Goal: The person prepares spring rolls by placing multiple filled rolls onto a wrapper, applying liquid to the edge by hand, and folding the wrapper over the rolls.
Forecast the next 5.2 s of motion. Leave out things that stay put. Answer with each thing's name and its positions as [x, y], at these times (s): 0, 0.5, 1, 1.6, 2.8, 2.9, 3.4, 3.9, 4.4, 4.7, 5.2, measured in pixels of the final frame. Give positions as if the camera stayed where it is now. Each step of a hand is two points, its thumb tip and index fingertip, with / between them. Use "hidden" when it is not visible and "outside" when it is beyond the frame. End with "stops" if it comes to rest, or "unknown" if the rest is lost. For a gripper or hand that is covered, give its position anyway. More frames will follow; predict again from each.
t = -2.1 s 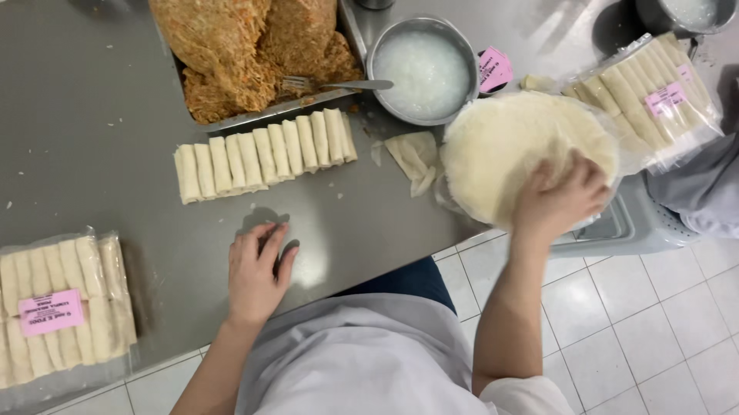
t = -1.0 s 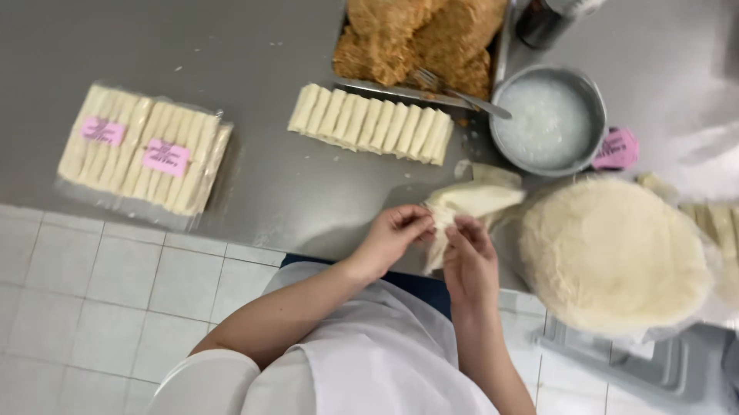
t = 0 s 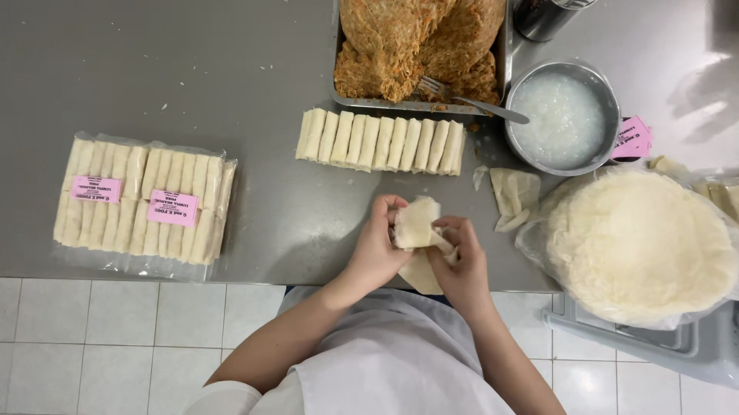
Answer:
thin translucent wrapper sheet: [420, 240] [461, 237] [671, 321] [513, 227] [414, 197] [402, 250] [377, 243] stops
folded cream wrapper sheet: [417, 225] [455, 225] [444, 148] [653, 231] stops
bunch of four spring rolls: hidden hidden hidden hidden hidden hidden [450, 147] [420, 189] [371, 193] [390, 204] [379, 208]
left hand: [416, 245]/[404, 206] [445, 230]/[453, 214] [488, 159]/[489, 147] [417, 168]/[433, 216] [390, 167]/[386, 171] [373, 225]/[368, 221] [334, 201]/[334, 202] [417, 188]/[421, 176] [376, 195]/[383, 186] [387, 197]/[392, 186] [386, 197]/[387, 196]
right hand: [434, 248]/[436, 225] [471, 235]/[481, 219] [733, 362]/[703, 325] [462, 265]/[486, 229] [433, 204]/[447, 200] [436, 253]/[444, 246] [460, 167]/[465, 147] [431, 195]/[429, 190] [444, 153]/[455, 127] [393, 208]/[405, 197] [394, 205]/[392, 205]

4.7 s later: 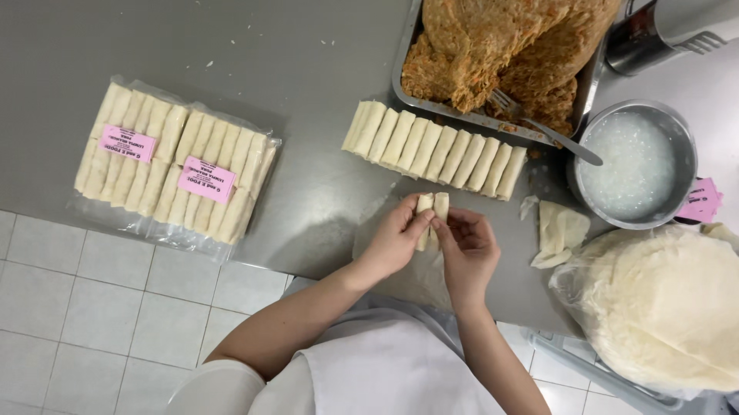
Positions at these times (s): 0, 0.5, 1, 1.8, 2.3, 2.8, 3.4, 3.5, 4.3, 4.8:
clear plastic bag: hidden hidden hidden hidden hidden hidden hidden hidden outside [662, 77]
bunch of four spring rolls: [432, 217] [418, 217] [412, 210] [415, 210] [434, 217] [484, 232] [556, 290] [568, 297] [621, 342] [649, 364]
left hand: [431, 208]/[436, 197] [429, 209]/[428, 206] [430, 203]/[424, 190] [439, 207]/[424, 196] [449, 216]/[436, 196] [497, 236]/[484, 217] [580, 275]/[574, 266] [589, 277]/[583, 277] outside [615, 77]/[609, 75]
right hand: [435, 221]/[450, 213] [438, 220]/[436, 220] [461, 202]/[486, 186] [469, 156]/[485, 137] [450, 223]/[460, 207] [490, 249]/[515, 230] [522, 304]/[563, 268] [535, 313]/[567, 272] [616, 364]/[644, 335] [634, 391]/[685, 367]

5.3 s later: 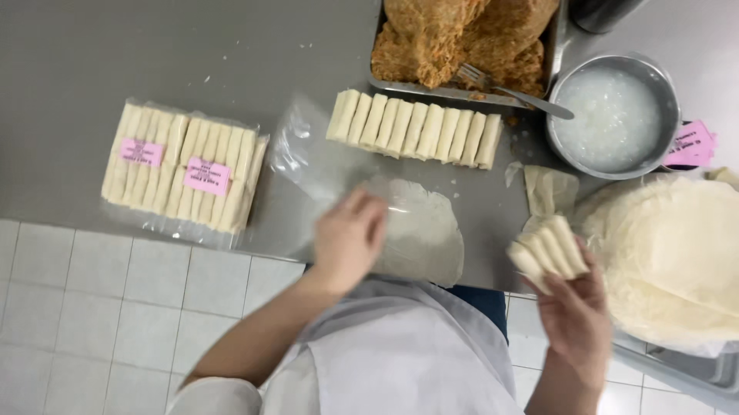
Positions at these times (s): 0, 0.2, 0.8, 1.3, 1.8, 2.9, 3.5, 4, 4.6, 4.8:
clear plastic bag: [329, 161] [377, 210] [394, 193] [398, 182] [395, 189] [431, 229] [429, 228] [427, 227] [423, 231] [423, 231]
bunch of four spring rolls: [550, 254] [483, 227] [460, 214] [424, 197] [386, 178] [406, 213] [410, 213] [404, 212] stops
pair of spring rolls: hidden hidden hidden hidden hidden hidden hidden hidden [401, 172] [381, 167]
left hand: [378, 217]/[383, 214] [429, 222]/[425, 224] [441, 230]/[439, 235] [448, 221]/[457, 224] [487, 250]/[487, 240] [382, 229]/[374, 206] [382, 222]/[382, 217] [384, 233]/[385, 219] [411, 193]/[412, 161] [388, 175]/[393, 166]
right hand: [550, 283]/[576, 243] [474, 244]/[511, 222] [456, 229]/[471, 201] [435, 222]/[441, 201] [443, 198]/[434, 153] [449, 249]/[433, 200] [437, 253]/[447, 222] [504, 176]/[503, 157] [405, 177]/[405, 153] [428, 131]/[443, 106]

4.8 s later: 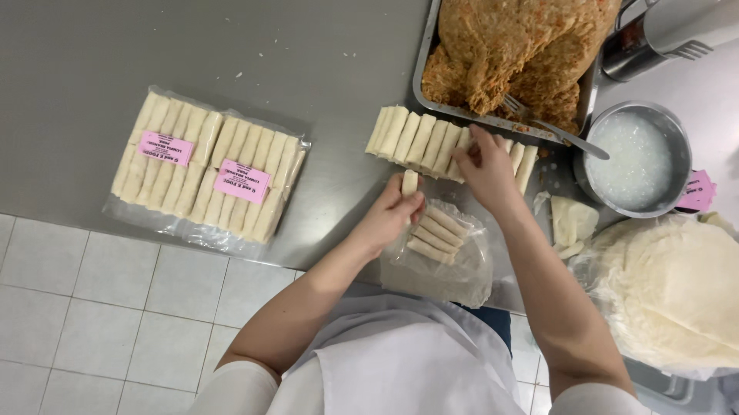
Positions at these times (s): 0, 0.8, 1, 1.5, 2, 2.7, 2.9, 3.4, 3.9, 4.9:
clear plastic bag: [448, 244] [448, 244] [448, 244] [448, 244] [448, 244] [466, 255] [456, 248] [461, 250] [469, 259] [450, 261]
pair of spring rolls: [410, 184] [456, 210] [467, 210] [487, 211] [615, 171] [634, 166] [618, 179] [614, 205] [529, 299] [452, 291]
left hand: [418, 193]/[421, 184] [450, 205]/[459, 186] [466, 202]/[473, 182] [485, 213]/[483, 187] [414, 229]/[416, 207] [460, 255]/[473, 232] [490, 306]/[529, 286] [499, 298]/[496, 300] [509, 288]/[509, 288] [410, 258]/[413, 231]
right hand: [457, 153]/[472, 130] [464, 215]/[476, 199] [467, 220]/[480, 202] [471, 227]/[501, 201] [630, 189]/[619, 163] [647, 178]/[632, 156] [629, 192]/[618, 166] [619, 215]/[621, 203] [528, 313]/[539, 295] [462, 312]/[467, 296]

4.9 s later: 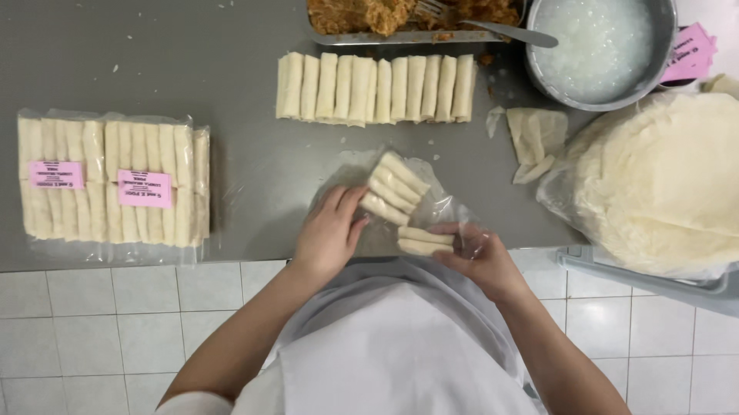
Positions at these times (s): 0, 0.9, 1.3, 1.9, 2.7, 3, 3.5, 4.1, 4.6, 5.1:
clear plastic bag: [416, 210] [437, 191] [426, 207] [405, 200] [394, 205] [393, 203] [403, 200] [386, 199] [385, 202] [379, 198]
bunch of four spring rolls: [394, 188] [419, 166] [415, 183] [391, 173] [372, 188] [361, 187] [367, 182] [348, 175] [354, 180] [350, 175]
pair of spring rolls: [425, 241] [416, 210] [405, 212] [376, 198] [366, 211] [363, 216] [370, 214] [336, 206] [349, 212] [348, 211]
left hand: [367, 219]/[365, 189] [431, 247]/[426, 231] [431, 269]/[433, 262] [411, 269]/[394, 246] [368, 203]/[350, 163] [378, 223]/[354, 172] [385, 229]/[381, 179] [431, 203]/[437, 197] [365, 219]/[341, 168] [386, 237]/[382, 182]
right hand: [438, 260]/[442, 243] [428, 236]/[432, 219] [419, 250]/[407, 242] [412, 247]/[405, 215] [411, 233]/[396, 218] [411, 223]/[400, 202] [419, 227]/[405, 197] [430, 227]/[423, 187] [398, 242]/[391, 194] [401, 231]/[395, 184]

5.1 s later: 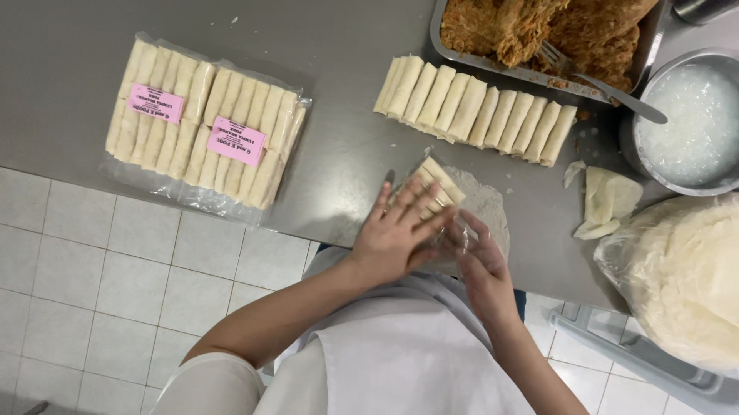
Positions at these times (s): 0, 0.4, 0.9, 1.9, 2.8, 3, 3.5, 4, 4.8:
bunch of four spring rolls: [434, 188] [431, 192] [422, 185] [411, 197] stops
pair of spring rolls: [409, 220] [407, 219] [388, 205] [403, 223] stops
bunch of three spring rolls: hidden hidden hidden [470, 109] [399, 169] [394, 152] [407, 167] [412, 166] [391, 160]
left hand: [444, 254]/[455, 202] [425, 230]/[405, 172] [445, 285]/[462, 223] [436, 162]/[450, 152] [405, 158]/[411, 149] [400, 156]/[406, 147] [403, 160]/[406, 144] [405, 165]/[411, 147] [402, 158]/[398, 149]
right hand: [456, 253]/[461, 207] [458, 252]/[452, 214] [468, 250]/[458, 219] [470, 134]/[459, 118] [457, 108]/[481, 83] [446, 136]/[465, 120] [413, 182]/[424, 154] [413, 181]/[431, 158] [436, 93]/[457, 68]

